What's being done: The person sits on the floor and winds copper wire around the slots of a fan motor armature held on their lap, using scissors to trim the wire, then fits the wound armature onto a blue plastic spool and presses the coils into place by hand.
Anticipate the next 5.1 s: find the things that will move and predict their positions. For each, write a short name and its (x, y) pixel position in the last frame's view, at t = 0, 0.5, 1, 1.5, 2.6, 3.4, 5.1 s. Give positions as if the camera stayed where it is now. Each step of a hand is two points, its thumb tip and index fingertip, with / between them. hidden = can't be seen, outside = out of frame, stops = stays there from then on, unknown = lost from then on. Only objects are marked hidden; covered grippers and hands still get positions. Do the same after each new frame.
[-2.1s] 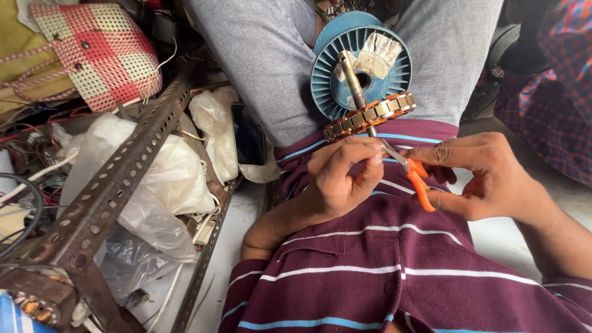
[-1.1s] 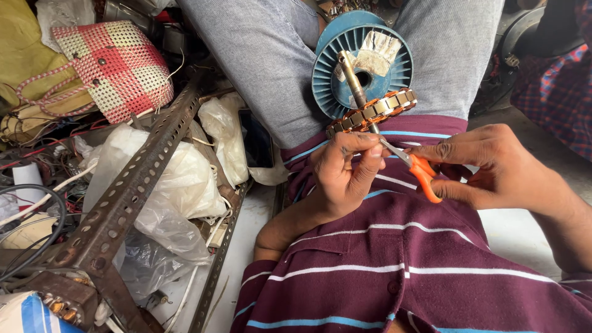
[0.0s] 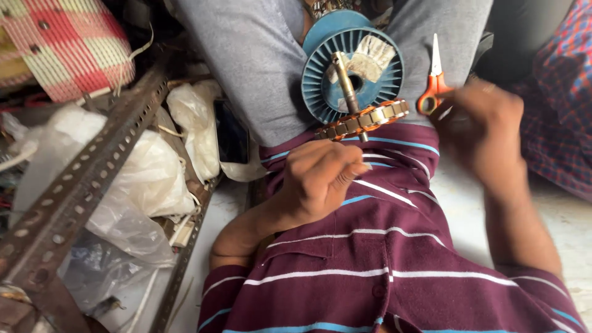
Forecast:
copper-wound fan motor armature with steel shaft: (360, 120) (360, 120) (367, 125) (364, 123) (356, 135) (366, 154) (348, 126)
small white insulation piece: (368, 166) (362, 167) (356, 134) (351, 132) (340, 141) (352, 155) hidden
left hand: (366, 163)/(355, 157) (362, 171)/(352, 160) (342, 145)/(345, 139) (338, 144)/(341, 134) (338, 146)/(323, 122) (338, 153)/(320, 140) (360, 133)/(351, 97)
right hand: (424, 119)/(432, 103) (376, 159)/(385, 158) (360, 140)/(363, 137) (357, 125)/(356, 128) (347, 142)/(363, 128) (375, 173)/(404, 154) unknown

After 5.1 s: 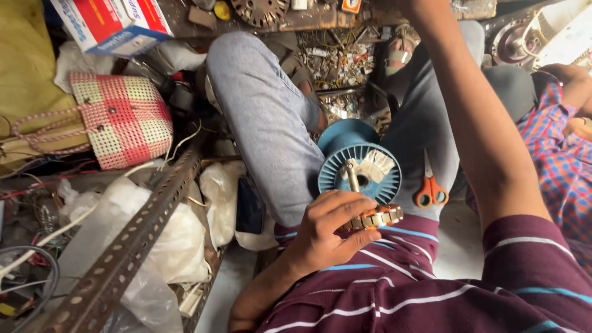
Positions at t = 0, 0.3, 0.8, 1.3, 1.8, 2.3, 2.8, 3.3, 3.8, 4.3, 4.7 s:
orange-handled scissors: (429, 183) (429, 183) (429, 183) (429, 183) (429, 183) (429, 183) (448, 189) (447, 271) (418, 265) (400, 277) (399, 276)
copper-wound fan motor armature with steel shaft: (363, 215) (373, 216) (375, 227) stops
small white insulation piece: hidden hidden hidden hidden (409, 295) (403, 288) (400, 288) (410, 295) (398, 289) (399, 294) (400, 293)
left hand: (379, 235)/(372, 205) (373, 213)/(362, 188) (360, 196)/(350, 180) (354, 214)/(345, 202) (423, 319)/(411, 300) (401, 288)/(397, 283) (402, 290)/(398, 283) (407, 300)/(401, 294) (390, 280)/(390, 280) (394, 285)/(392, 280) (397, 285)/(394, 277)

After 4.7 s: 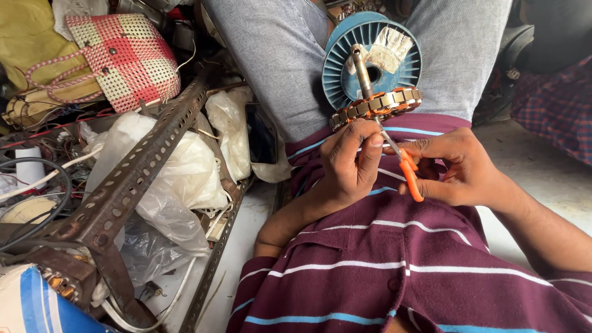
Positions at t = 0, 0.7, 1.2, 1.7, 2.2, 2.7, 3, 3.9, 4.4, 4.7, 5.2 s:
orange-handled scissors: (403, 161) (415, 151) (408, 158) (408, 156) (413, 153) (447, 74) stops
copper-wound fan motor armature with steel shaft: (374, 106) (374, 106) (374, 106) (374, 106) (374, 106) (374, 106) (374, 106) (363, 114) (362, 112) (363, 110) (361, 106)
small white insulation piece: (386, 145) (404, 147) (386, 133) (386, 129) (386, 138) (356, 139) (361, 133) (375, 118) (363, 117) (365, 113) (365, 107)
left hand: (379, 133)/(379, 132) (394, 137)/(397, 141) (381, 128)/(388, 131) (378, 125)/(384, 128) (380, 132)/(382, 140) (349, 136)/(350, 135) (351, 145)/(349, 143) (343, 133)/(341, 127) (352, 129)/(353, 120) (357, 128)/(358, 117) (362, 122)/(364, 114)
right hand: (407, 191)/(392, 148) (422, 172)/(414, 138) (412, 187)/(405, 147) (422, 177)/(411, 142) (426, 170)/(419, 144) (439, 91)/(451, 76) (422, 108)/(438, 105) (381, 115)/(385, 115) (365, 116)/(366, 114) (367, 115)/(369, 114) (351, 125)/(374, 102)

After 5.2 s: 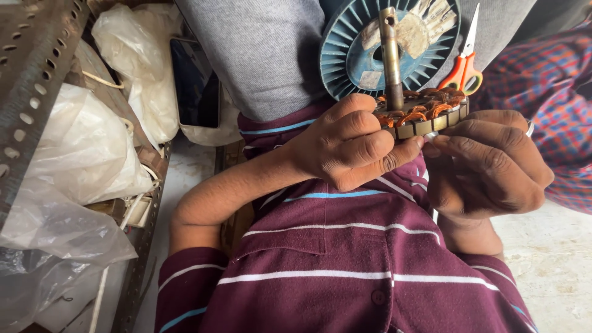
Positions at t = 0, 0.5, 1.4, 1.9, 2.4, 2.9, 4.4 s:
copper-wound fan motor armature with steel shaft: (400, 113) (404, 113) (398, 131) (394, 130) (446, 139) (460, 146) (430, 144)
small white insulation piece: (430, 137) (427, 145) (420, 158) (416, 145) hidden hidden hidden
left hand: (410, 149)/(424, 146) (411, 149)/(428, 148) (421, 161)/(404, 122) (416, 150)/(398, 133) (410, 262)/(398, 172) (388, 233)/(380, 183) (431, 153)/(441, 128)
right hand: (418, 173)/(445, 134) (429, 135)/(440, 129) (428, 163)/(501, 125) (422, 166)/(513, 132) (458, 183)/(511, 162) (442, 198)/(464, 212) (486, 138)/(487, 144)

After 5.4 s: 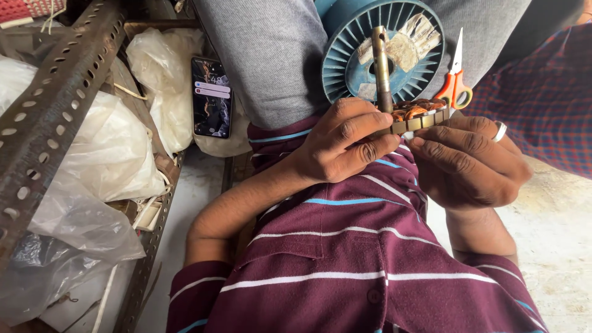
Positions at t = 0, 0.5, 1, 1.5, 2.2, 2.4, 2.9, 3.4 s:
orange-handled scissors: (455, 77) (455, 77) (455, 77) (455, 77) (455, 77) (455, 77) (452, 95) (488, 99)
copper-wound fan motor armature with steel shaft: (391, 117) (387, 117) (381, 120) (368, 112) (372, 109) (381, 106) (420, 153) (426, 167)
small white insulation piece: (408, 135) (406, 135) (404, 150) (387, 157) (393, 141) hidden hidden hidden
left hand: (397, 147)/(397, 136) (398, 151)/(398, 139) (398, 160)/(384, 108) (385, 164)/(368, 130) (392, 150)/(386, 129) (390, 146)/(383, 114) (408, 176)/(395, 149) (411, 196)/(374, 109)
right hand: (408, 132)/(416, 135) (402, 136)/(411, 130) (412, 155)/(442, 128) (400, 169)/(464, 139) (401, 154)/(473, 138) (403, 152)/(456, 128) (441, 107)/(465, 71) (469, 110)/(502, 82)

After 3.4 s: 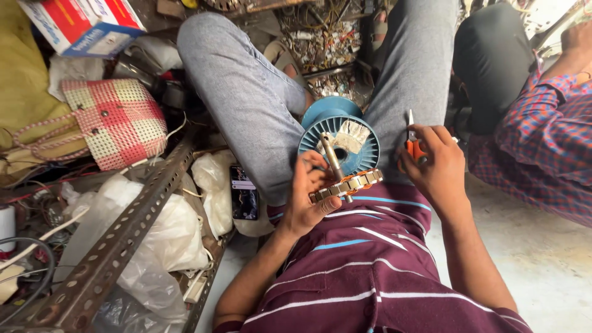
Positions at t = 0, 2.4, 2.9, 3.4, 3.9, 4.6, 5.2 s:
orange-handled scissors: (413, 141) (397, 126) (397, 126) (397, 126) (406, 142) (408, 152) (427, 153)
copper-wound fan motor armature with steel shaft: (344, 186) (330, 167) (329, 169) (332, 174) (331, 191) (334, 185) (349, 156)
left hand: (338, 206)/(323, 161) (324, 192)/(327, 148) (322, 195)/(327, 152) (319, 200)/(327, 156) (314, 216)/(321, 164) (313, 207)/(316, 160) (334, 170)/(330, 142)

